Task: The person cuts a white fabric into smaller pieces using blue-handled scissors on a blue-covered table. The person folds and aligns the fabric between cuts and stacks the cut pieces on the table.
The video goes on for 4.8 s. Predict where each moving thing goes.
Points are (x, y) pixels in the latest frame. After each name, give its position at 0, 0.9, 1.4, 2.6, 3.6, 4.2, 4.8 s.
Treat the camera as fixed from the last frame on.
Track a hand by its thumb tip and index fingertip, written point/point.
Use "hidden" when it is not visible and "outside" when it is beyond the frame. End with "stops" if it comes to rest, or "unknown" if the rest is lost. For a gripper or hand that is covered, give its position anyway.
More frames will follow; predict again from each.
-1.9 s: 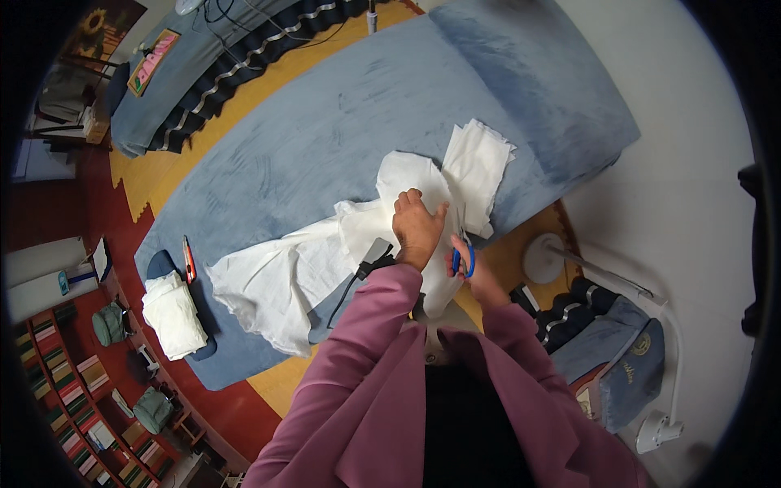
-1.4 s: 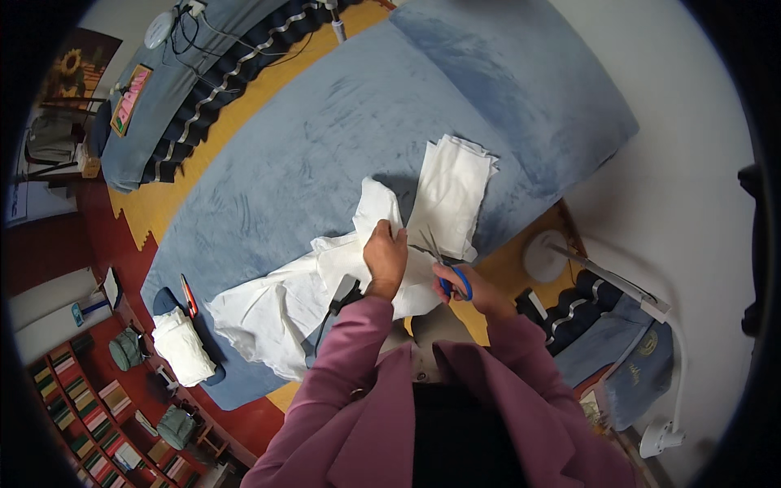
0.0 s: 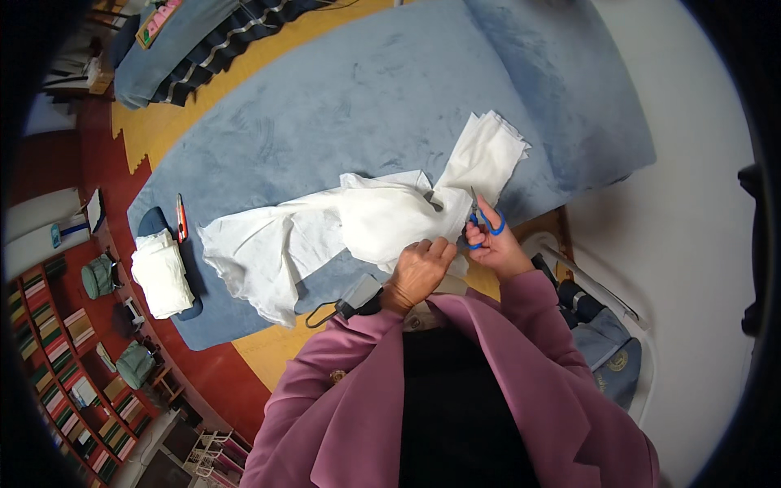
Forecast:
blue-handled scissors: (480, 217) (473, 235) (479, 252) (483, 265) (443, 181) (411, 105) hidden
white fabric piece: (400, 220) (400, 214) (393, 220) (397, 233) (355, 280) (278, 242) (316, 170)
left hand: (444, 261)/(446, 255) (412, 246)/(415, 240) (442, 254)/(451, 237) (434, 281)/(454, 265) (408, 349)/(421, 345) (250, 285)/(251, 264) (320, 237)/(319, 236)
right hand: (484, 195)/(474, 224) (475, 217)/(454, 245) (477, 236)/(458, 262) (486, 265)/(455, 263) (451, 154)/(440, 187) (407, 119)/(417, 103) (280, 105)/(279, 99)

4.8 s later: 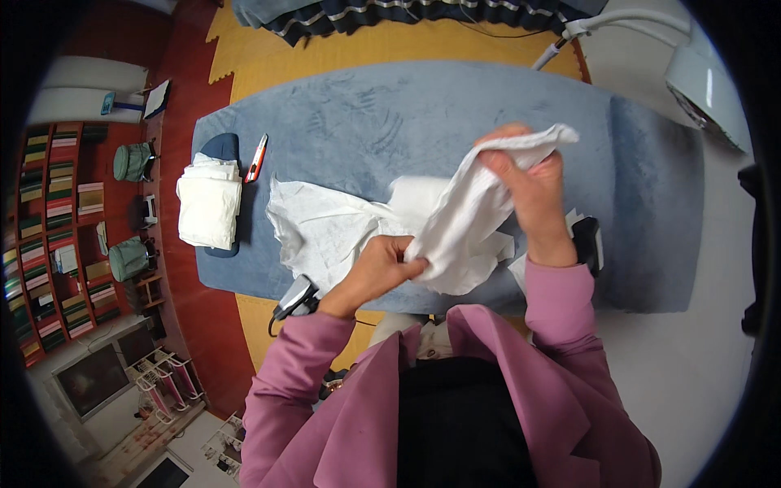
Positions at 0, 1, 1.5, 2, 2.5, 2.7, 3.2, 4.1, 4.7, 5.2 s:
white fabric piece: (466, 217) (548, 254) (382, 207) (384, 218) (391, 238) (374, 240) (383, 266) (402, 270) (400, 262) (428, 253)
left hand: (424, 267)/(421, 263) (415, 257)/(418, 245) (302, 217)/(279, 208) (339, 270)/(337, 276) (379, 297)/(353, 281) (409, 281)/(386, 257) (304, 316)/(291, 307) (319, 244)/(319, 243) (348, 270)/(350, 274) (427, 258)/(425, 247)
right hand: (484, 152)/(484, 144) (682, 221)/(669, 194) (470, 185)/(491, 176) (441, 243)/(449, 240) (461, 261)/(462, 265) (426, 262)/(417, 265) (509, 270)/(496, 251) (481, 211)/(481, 215) (462, 227)/(475, 230) (457, 234)/(456, 226)

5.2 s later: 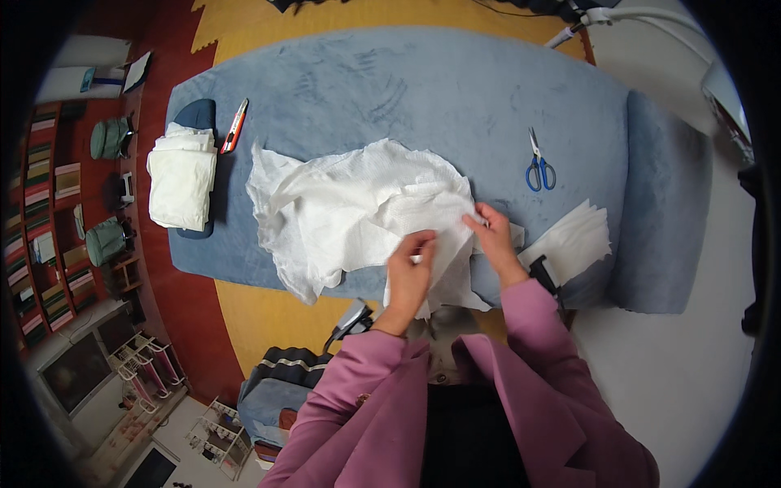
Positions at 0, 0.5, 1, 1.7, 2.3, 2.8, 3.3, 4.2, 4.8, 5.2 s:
white fabric piece: (430, 238) (435, 260) (400, 259) (384, 227) (391, 219) stops
left hand: (430, 244)/(427, 232) (405, 296)/(386, 294) (330, 300)/(326, 299) (326, 230)/(312, 218) (405, 257)/(404, 249) (406, 286)/(401, 283) (415, 303)/(409, 300) (365, 289)/(365, 298) (368, 304)/(360, 304) (357, 216)/(345, 220)
right hand: (463, 218)/(462, 209) (425, 223)/(429, 198) (440, 213)/(426, 202) (439, 180)/(442, 184) (415, 252)/(411, 252) (421, 286)/(419, 280) (429, 308)/(424, 299) (423, 300)/(430, 303) (433, 273)/(432, 277) (416, 266)/(424, 251)

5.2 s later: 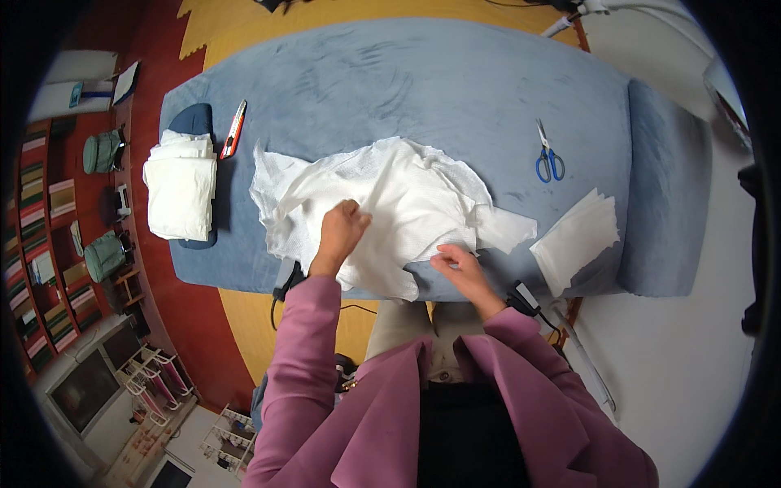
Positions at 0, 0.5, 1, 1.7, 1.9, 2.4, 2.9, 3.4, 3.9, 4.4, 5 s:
white fabric piece: (405, 222) (428, 251) (532, 292) (578, 244) (588, 242) (574, 242) stops
white fabric piece: (332, 187) (332, 187) (332, 187) (332, 187) (332, 187) (332, 187) (383, 200) (352, 195) (403, 206) (400, 274) (382, 236)
left hand: (368, 215)/(356, 221) (380, 254)/(371, 235) (468, 310)/(471, 302) (547, 249)/(542, 244) (535, 239)/(529, 237) (522, 245)/(511, 243) (450, 252)/(439, 231) (275, 257)/(267, 240) (339, 340)/(349, 323) (357, 352)/(357, 346) (323, 253)/(324, 255)
right hand: (431, 263)/(437, 247) (476, 255)/(474, 225) (549, 312)/(553, 305) (622, 236)/(633, 227) (545, 238)/(554, 216) (580, 234)/(599, 223) (443, 230)/(442, 240) (442, 126)/(435, 117) (530, 280)/(522, 286) (488, 321)/(498, 325) (436, 225)/(437, 202)

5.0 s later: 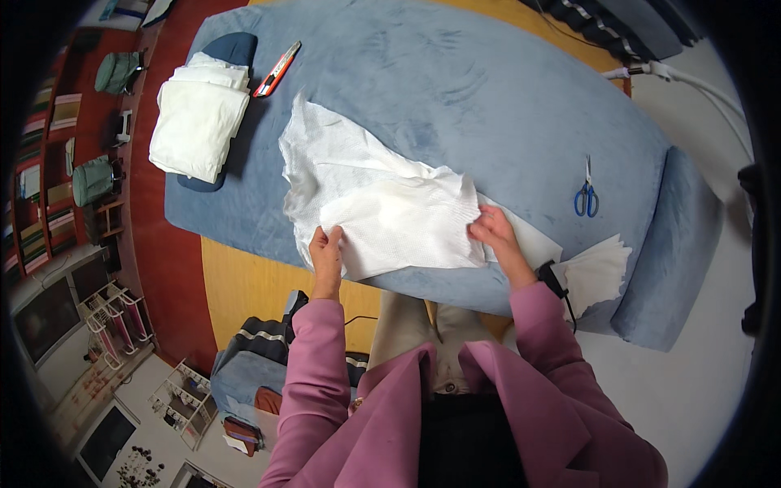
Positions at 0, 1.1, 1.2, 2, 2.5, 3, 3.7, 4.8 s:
white fabric piece: (403, 223) (418, 234) (418, 234) (408, 250) (430, 243) (461, 272) (605, 295) (591, 278)
left hand: (339, 227)/(340, 229) (366, 278)/(362, 278) (366, 279)/(364, 278) (415, 296)/(399, 281) (407, 253)/(396, 248) (413, 257)/(421, 261) (627, 265)/(618, 269) (358, 242)/(337, 235)
right hand: (470, 227)/(474, 205) (419, 265)/(415, 247) (413, 264)/(407, 245) (426, 262)/(419, 254) (464, 259)/(476, 252) (475, 303)/(469, 289) (578, 323)/(576, 310) (521, 268)/(540, 243)

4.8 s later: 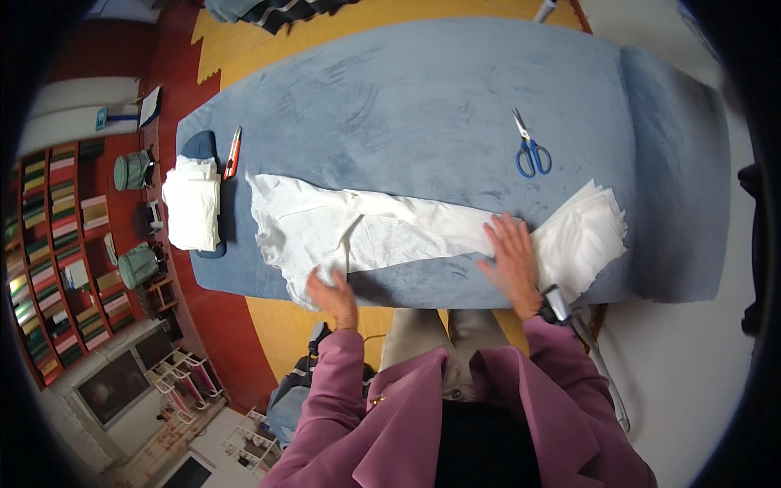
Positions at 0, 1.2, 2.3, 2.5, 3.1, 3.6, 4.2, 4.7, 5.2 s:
long tapered white fabric: (354, 229) (338, 251) (366, 233) (364, 218) (410, 173) (401, 179) (285, 232) (423, 157) (426, 144)
left hand: (334, 270)/(316, 269) (260, 280)/(256, 288) (310, 229)/(304, 224) (301, 189)/(295, 184) (416, 271)/(404, 279) (331, 232)/(346, 225) (202, 355)/(199, 334) (450, 234)/(455, 235) (332, 174)/(360, 177)
right hand: (490, 255)/(498, 223) (454, 277)/(466, 236) (403, 192)/(416, 177) (400, 170)/(406, 166) (469, 251)/(495, 234) (493, 213)/(490, 208) (348, 207)/(344, 192) (505, 103)/(512, 92) (474, 229)/(485, 218)

